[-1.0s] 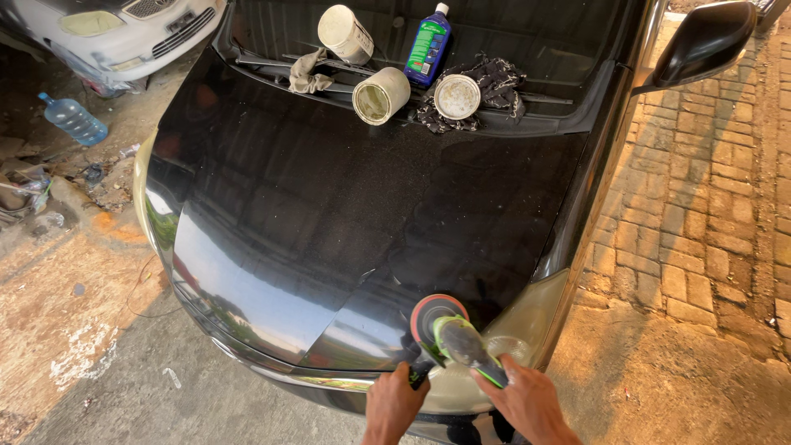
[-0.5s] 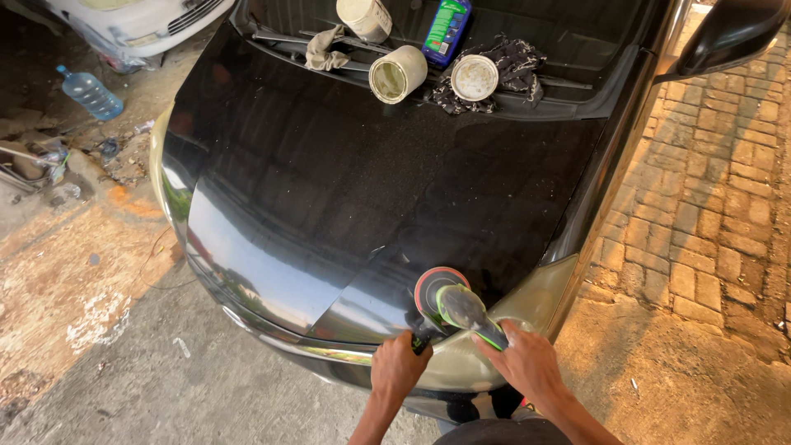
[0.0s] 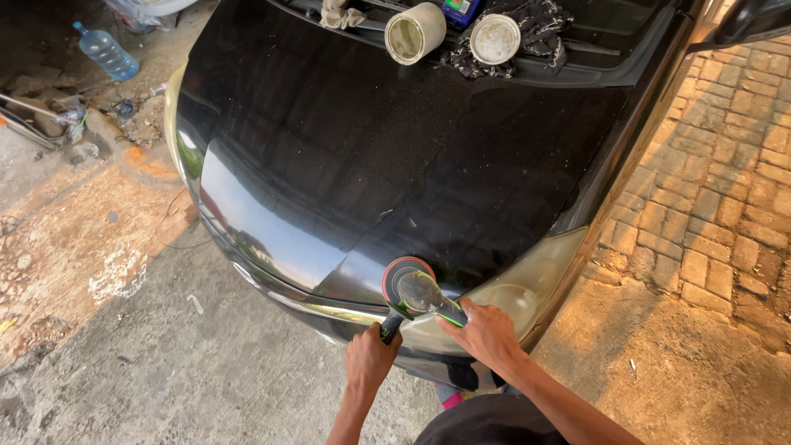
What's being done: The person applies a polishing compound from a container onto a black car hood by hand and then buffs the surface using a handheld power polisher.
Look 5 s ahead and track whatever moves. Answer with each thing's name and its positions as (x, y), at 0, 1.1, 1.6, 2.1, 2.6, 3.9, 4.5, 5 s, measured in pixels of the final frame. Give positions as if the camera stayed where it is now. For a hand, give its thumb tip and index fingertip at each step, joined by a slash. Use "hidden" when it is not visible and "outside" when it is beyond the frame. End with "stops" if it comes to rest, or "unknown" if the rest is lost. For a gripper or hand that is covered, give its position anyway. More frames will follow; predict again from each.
green and black power polisher: (420, 293) (422, 308) (478, 294) (425, 298) (515, 238) (590, 142) (621, 87) (576, 161)
left hand: (398, 334)/(383, 339) (406, 350)/(390, 358) (445, 330)/(432, 334) (407, 342)/(392, 350) (484, 281)/(465, 282) (554, 181)/(534, 187) (579, 128)/(558, 133) (543, 202)/(522, 209)
right hand: (442, 321)/(465, 313) (447, 335)/(470, 327) (500, 330)/(526, 307) (450, 327)/(473, 319) (537, 275)/(564, 262) (608, 178)/(631, 171) (636, 118)/(661, 119) (595, 196)/(617, 186)

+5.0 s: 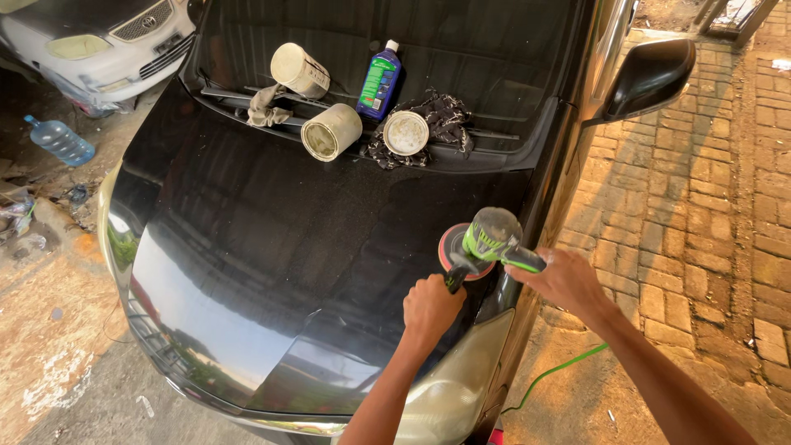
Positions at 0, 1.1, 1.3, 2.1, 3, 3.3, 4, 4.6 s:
green and black power polisher: (488, 242) (441, 305) (463, 263) (473, 206) (431, 329) (429, 340) (347, 280) (308, 213)
left hand: (460, 288)/(443, 294) (420, 356)/(402, 362) (441, 313)/(423, 319) (451, 258)/(436, 262) (406, 377)/(388, 383) (394, 379)/(376, 380) (371, 307)/(353, 288) (313, 215)/(295, 198)
right hand: (511, 275)/(535, 260) (467, 335)/(488, 318) (488, 293)/(512, 277) (498, 236)/(518, 224) (452, 372)/(452, 327) (442, 384)/(447, 344) (379, 303)/(382, 269) (305, 255)/(320, 239)

